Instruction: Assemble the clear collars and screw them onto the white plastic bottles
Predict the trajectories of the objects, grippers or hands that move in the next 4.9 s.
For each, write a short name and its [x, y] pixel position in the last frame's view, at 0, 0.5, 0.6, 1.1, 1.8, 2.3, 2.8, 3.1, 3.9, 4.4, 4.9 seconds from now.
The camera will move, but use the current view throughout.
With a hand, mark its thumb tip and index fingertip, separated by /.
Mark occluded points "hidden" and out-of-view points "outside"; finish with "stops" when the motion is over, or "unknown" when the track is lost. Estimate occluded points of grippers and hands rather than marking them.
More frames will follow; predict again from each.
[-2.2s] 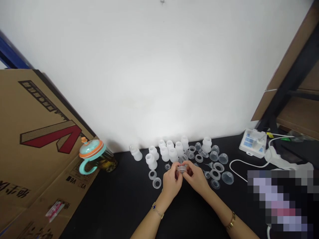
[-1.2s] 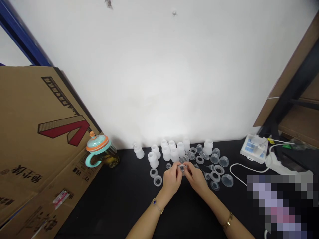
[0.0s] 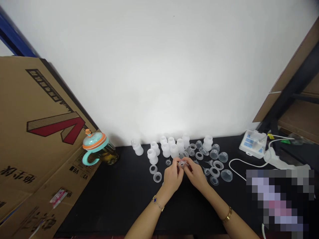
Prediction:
clear collar with nipple: [182, 164] [183, 162] [183, 162] [184, 162] [182, 160] [187, 156] [188, 155] [188, 155] [185, 157] stops
white plastic bottle: [174, 151] [174, 151] [174, 151] [174, 151] [174, 151] [175, 151] [175, 153] [174, 154] [175, 161] stops
left hand: [181, 165]/[181, 162] [181, 164]/[182, 162] [180, 164]/[182, 161] [181, 165]/[183, 161] [179, 163]/[181, 157] [175, 158]/[172, 149] [174, 157]/[173, 149] [172, 157]/[174, 155] [169, 154]/[166, 153] [170, 154]/[165, 148] [175, 156]/[171, 149]
right hand: [184, 164]/[181, 162] [184, 163]/[181, 162] [184, 163]/[182, 162] [183, 163]/[182, 161] [184, 161]/[181, 158] [190, 155]/[191, 149] [188, 159]/[189, 152] [188, 157]/[189, 152] [186, 159]/[185, 154] stops

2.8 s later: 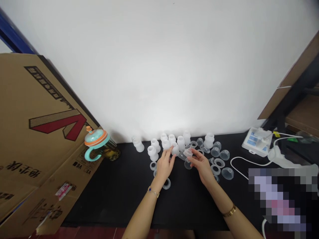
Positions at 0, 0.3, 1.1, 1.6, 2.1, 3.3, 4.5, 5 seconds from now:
white plastic bottle: [175, 150] [175, 152] [175, 159] [175, 159] [177, 158] [173, 159] [176, 158] [177, 158]
left hand: [174, 155]/[174, 146] [173, 154]/[175, 152] [169, 151]/[167, 151] [170, 151]/[165, 145] [175, 154]/[172, 147] [173, 152]/[175, 149] [179, 160]/[177, 152] [179, 160]/[178, 152]
right hand: [188, 157]/[189, 149] [188, 155]/[189, 149] [186, 156]/[185, 151] [186, 157]/[184, 152] [187, 156]/[186, 150] [193, 150]/[188, 153] stops

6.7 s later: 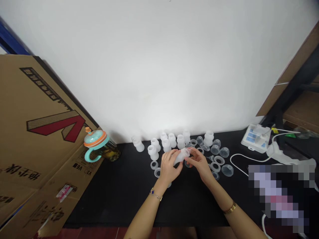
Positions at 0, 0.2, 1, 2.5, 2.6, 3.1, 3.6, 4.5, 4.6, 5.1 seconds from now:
right hand: [185, 158]/[187, 150] [186, 158]/[187, 150] [186, 157]/[187, 149] [188, 156]/[186, 148] [188, 156]/[186, 147] [188, 156]/[186, 148] [187, 156]/[187, 148] [190, 152]/[186, 149] stops

